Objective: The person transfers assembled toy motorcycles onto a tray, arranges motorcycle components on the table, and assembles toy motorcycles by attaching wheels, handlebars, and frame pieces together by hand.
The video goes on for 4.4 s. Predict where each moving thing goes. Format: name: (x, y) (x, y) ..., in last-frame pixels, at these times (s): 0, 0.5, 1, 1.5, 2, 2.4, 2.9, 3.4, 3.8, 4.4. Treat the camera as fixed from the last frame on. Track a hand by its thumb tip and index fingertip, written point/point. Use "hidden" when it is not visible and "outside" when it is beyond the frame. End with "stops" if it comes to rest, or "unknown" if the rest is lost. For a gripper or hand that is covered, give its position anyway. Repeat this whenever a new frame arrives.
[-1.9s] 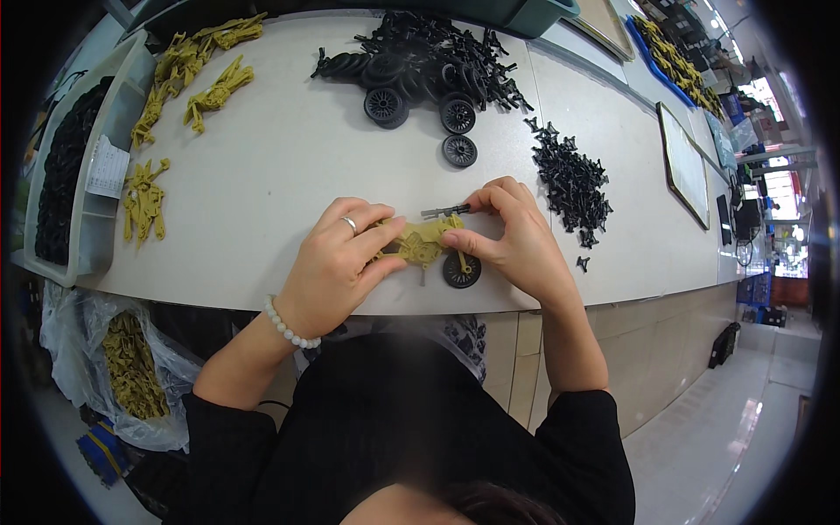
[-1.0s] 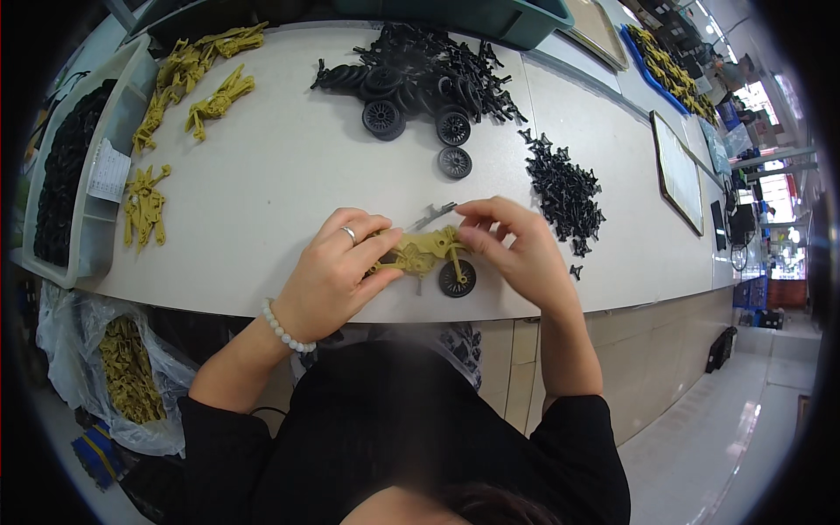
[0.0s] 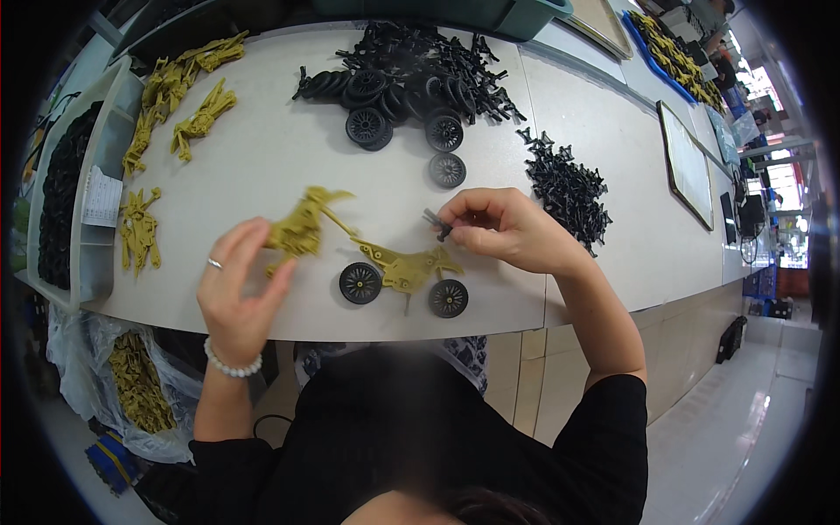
yellow toy motorcycle body with black wheels: (404, 269) (411, 269) (418, 268) (422, 268) (422, 271) (398, 281) (398, 281) (406, 288) (406, 284) (410, 281)
yellow motorcycle frame half: (298, 228) (275, 227) (275, 227) (275, 227) (275, 227) (276, 220) (320, 262) (403, 281) stops
black toy handlebar: (438, 224) (429, 238) (428, 243) stops
left hand: (293, 273)/(273, 232) (419, 333)/(414, 274) (417, 324)/(413, 277) (414, 321)/(411, 276) (414, 338)/(407, 279) (270, 246)/(262, 204) (307, 279)/(311, 233) (376, 291)/(407, 263) stops
right hand: (455, 228)/(444, 224) (441, 244)/(440, 236) (440, 253)/(439, 245) (443, 251)/(445, 240) (449, 241)/(442, 216) (416, 230)/(413, 204) (422, 263)/(407, 205) (448, 305)/(438, 270) stops

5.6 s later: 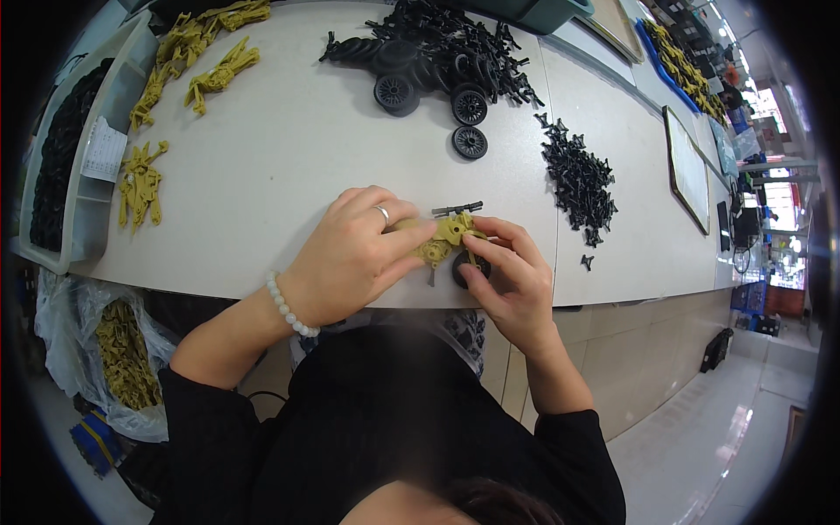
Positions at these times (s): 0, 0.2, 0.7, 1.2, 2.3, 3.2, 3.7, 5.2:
yellow toy motorcycle body with black wheels: (436, 247) (436, 245) (446, 242) (437, 251) (428, 250) (444, 145) (440, 163) (446, 150)
yellow motorcycle frame half: (436, 241) (435, 241) (445, 241) (435, 246) (427, 247) (446, 139) (442, 157) (445, 146)
black toy handlebar: (457, 209) (458, 208) (470, 215) (499, 233) (479, 216) (468, 111) (472, 124) (476, 116)
large metal tray with beige lining: (617, 28) (617, 28) (617, 28) (617, 28) (617, 28) (617, 28) (617, 28) (670, 164)
flat silvery tray: (688, 169) (688, 169) (688, 169) (688, 169) (688, 169) (688, 169) (707, 185) (706, 185)
left hand: (413, 265)/(430, 228) (412, 264)/(431, 229) (400, 269)/(436, 237) (432, 273)/(426, 225) (432, 268)/(429, 238) (439, 151)/(438, 139) (431, 166)/(430, 155) (437, 146)/(442, 151)
right hand: (467, 265)/(469, 238) (475, 247)/(490, 229) (457, 247)/(467, 224) (471, 262)/(480, 221) (465, 256)/(462, 240) (654, 145)/(662, 135) (670, 141)/(676, 131) (690, 252)/(692, 253)

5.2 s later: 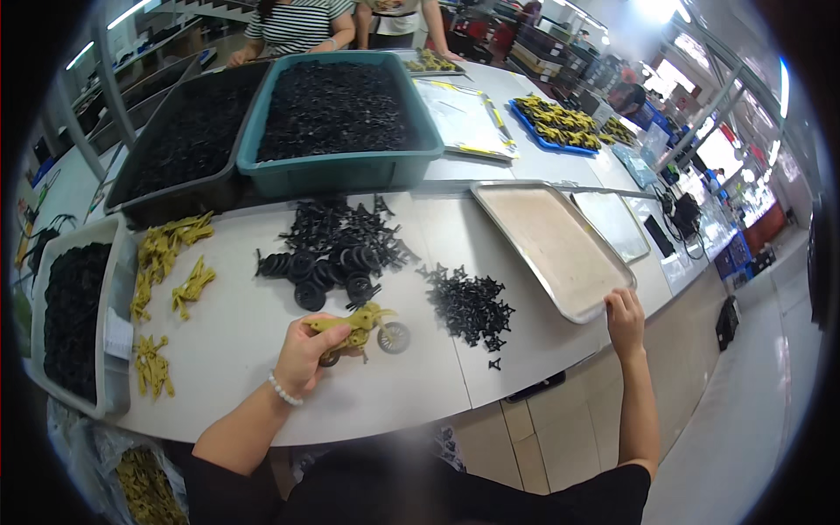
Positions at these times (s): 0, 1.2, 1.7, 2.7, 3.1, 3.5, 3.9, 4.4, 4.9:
yellow toy motorcycle body with black wheels: (352, 329) (266, 383) (362, 333) (365, 334) (365, 342) (463, 197) (467, 176) stops
yellow motorcycle frame half: (350, 327) (184, 409) (361, 330) (365, 332) (367, 338) (437, 202) (457, 170) (451, 190) (451, 190)
black toy handlebar: (364, 301) hidden (377, 297) (380, 303) (395, 309) (501, 177) hidden hidden hidden
large metal tray with beige lining: (554, 245) (544, 245) (537, 236) (515, 220) (507, 224) stops
left hand: (345, 328)/(351, 329) (401, 331)/(404, 335) (358, 325)/(363, 328) (359, 336)/(364, 333) (371, 354)/(371, 337) (382, 365)/(362, 301) (384, 367)/(379, 323) (409, 366)/(402, 325) (212, 356)/(182, 335)
right hand: (610, 301)/(611, 301) (540, 276)/(537, 254) (538, 288)/(528, 271) (552, 273)/(531, 258) (394, 343)/(394, 327) (495, 194)/(484, 193) (489, 170)/(487, 172) (524, 160)/(538, 152) (405, 344)/(388, 324)

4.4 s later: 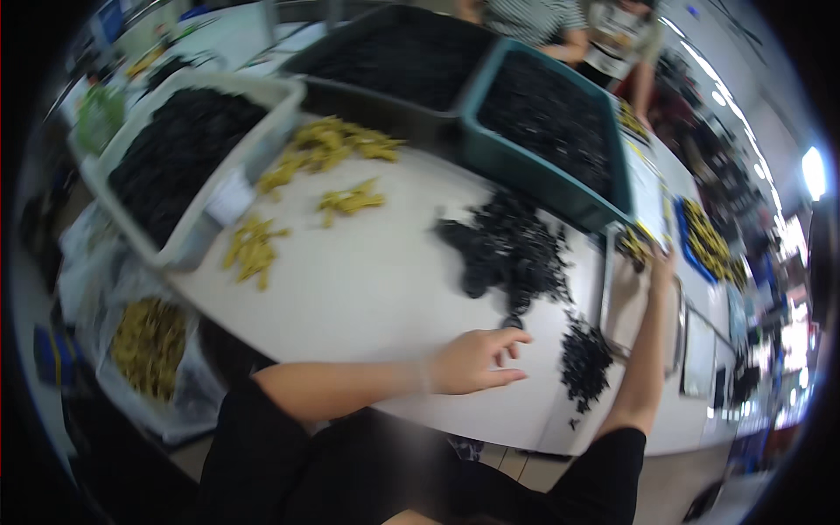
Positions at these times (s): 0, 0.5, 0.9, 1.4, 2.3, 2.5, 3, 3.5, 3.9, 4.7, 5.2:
yellow motorcycle frame half: (352, 199) (352, 199) (352, 199) (352, 199) (427, 321) (467, 364) (462, 364) (454, 363) (446, 369) (477, 358) (417, 308)
yellow motorcycle frame half: (346, 203) (346, 203) (346, 203) (346, 203) (417, 336) (458, 375) (457, 368) (452, 363) (440, 370) (436, 356) (392, 364)
yellow motorcycle frame piece: (241, 251) (241, 251) (246, 252) (249, 261) (239, 272) stops
left hand: (519, 378)/(525, 339) (328, 284)/(309, 249) (263, 286)/(259, 267) (243, 286)/(237, 266) (406, 300)/(435, 309) (445, 356)/(465, 360) (456, 378)/(455, 330) (457, 385)/(445, 319) (452, 398)/(446, 329) (424, 373)/(441, 352) (379, 381)/(396, 363)
right hand: (648, 241)/(660, 240) (521, 357)/(521, 335) (461, 378)/(457, 361) (457, 380)/(456, 365) (463, 366)/(465, 337) (472, 369)/(475, 338) (446, 415)/(459, 387) (459, 402)/(462, 384) (462, 398)/(462, 380) (503, 377)/(494, 364) (459, 313)/(444, 305)

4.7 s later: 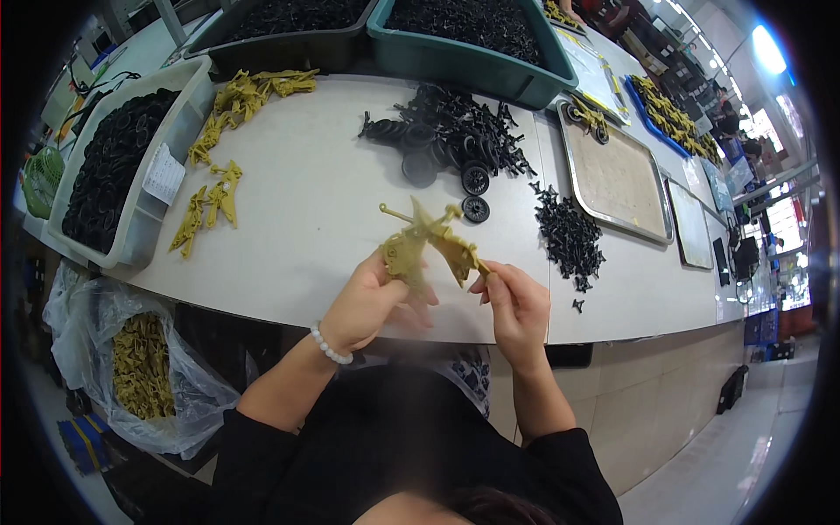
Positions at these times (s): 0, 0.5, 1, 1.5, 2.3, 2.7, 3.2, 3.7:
yellow motorcycle frame half: (454, 248) (381, 212) (345, 177) (345, 177) (389, 263) (430, 252) (456, 271) (438, 269)
yellow motorcycle frame half: (406, 255) (358, 274) (437, 280) (449, 273) (469, 212) (341, 176) stops
black spoked toy wheel: (475, 210) (475, 210) (475, 210) (475, 210) hidden hidden (475, 209) (497, 260)
left hand: (403, 285)/(419, 258) (355, 303)/(372, 280) (432, 305)/(447, 286) (441, 323)/(443, 282) (372, 260)/(384, 242) (438, 290)/(408, 256) (435, 306)/(442, 279) (422, 180)/(407, 157)
right hand: (494, 274)/(482, 260) (431, 211)/(416, 209) (453, 260)/(446, 237) (464, 253)/(458, 238) (484, 188)/(472, 170) (337, 151)/(326, 146) (478, 217)/(490, 195) (498, 281)/(496, 238)

